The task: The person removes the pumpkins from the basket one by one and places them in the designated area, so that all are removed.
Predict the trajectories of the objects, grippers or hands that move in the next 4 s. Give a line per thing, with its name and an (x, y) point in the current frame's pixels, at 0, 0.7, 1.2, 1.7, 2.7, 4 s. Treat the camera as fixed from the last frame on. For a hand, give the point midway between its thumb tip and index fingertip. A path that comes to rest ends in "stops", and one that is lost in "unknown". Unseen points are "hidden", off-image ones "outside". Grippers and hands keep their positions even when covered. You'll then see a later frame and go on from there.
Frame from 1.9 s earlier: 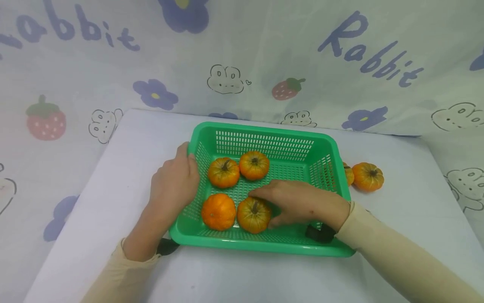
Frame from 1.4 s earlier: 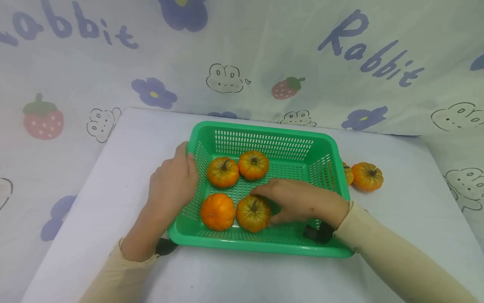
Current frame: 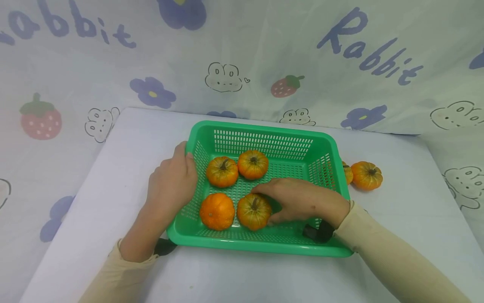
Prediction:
small orange-green pumpkin with stem: (254, 212) (255, 211) (254, 209) (253, 207) (254, 196) (255, 177)

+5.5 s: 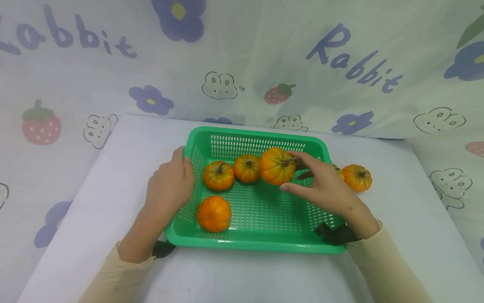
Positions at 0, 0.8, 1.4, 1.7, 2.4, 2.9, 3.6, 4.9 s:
small orange-green pumpkin with stem: (278, 167) (295, 167) (314, 174) (322, 178) (340, 183) (350, 186) (355, 193) (348, 204)
right hand: (280, 170) (299, 172) (319, 180) (327, 185) (344, 192) (354, 194) (358, 201) (343, 205)

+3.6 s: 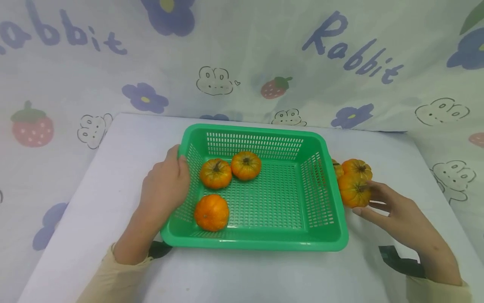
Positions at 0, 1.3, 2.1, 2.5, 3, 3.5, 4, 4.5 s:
small orange-green pumpkin with stem: (355, 189) (348, 201) (348, 200) (347, 200) (348, 201) (348, 201) hidden hidden
right hand: (358, 197) (343, 202) (342, 201) (341, 200) (351, 201) (348, 196) (315, 177) (260, 159)

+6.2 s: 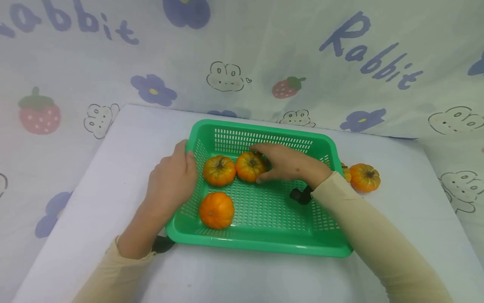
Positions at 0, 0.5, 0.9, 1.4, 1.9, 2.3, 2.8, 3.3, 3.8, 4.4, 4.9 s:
small orange-green pumpkin with stem: (250, 167) (251, 167) (251, 167) (252, 166) (253, 165) (253, 162) (253, 160) (252, 166) (260, 168) (309, 165) (347, 175)
right hand: (248, 166) (247, 167) (249, 167) (249, 166) (250, 166) (250, 161) (251, 160) (251, 166) (262, 168) (311, 167) (350, 178)

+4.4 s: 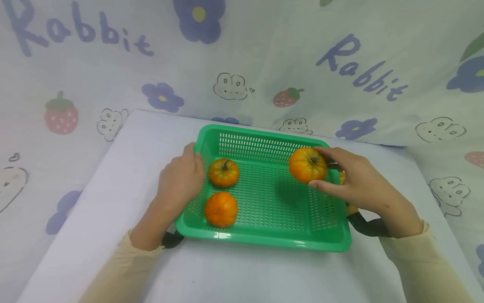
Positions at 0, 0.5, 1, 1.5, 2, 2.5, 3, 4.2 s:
small orange-green pumpkin with stem: (308, 166) (342, 174) (378, 191) (384, 200) (372, 204) (368, 205) stops
right hand: (309, 168) (344, 178) (381, 195) (385, 204) (373, 209) (366, 208) (368, 205) (344, 180)

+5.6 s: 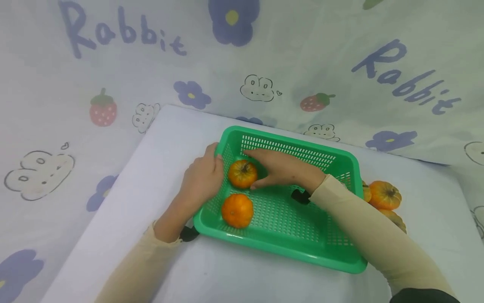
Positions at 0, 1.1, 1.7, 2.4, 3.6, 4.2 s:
small orange-green pumpkin with stem: (242, 174) (243, 174) (244, 173) (244, 173) (253, 161) (282, 169)
right hand: (242, 170) (242, 174) (243, 173) (243, 173) (253, 160) (285, 168)

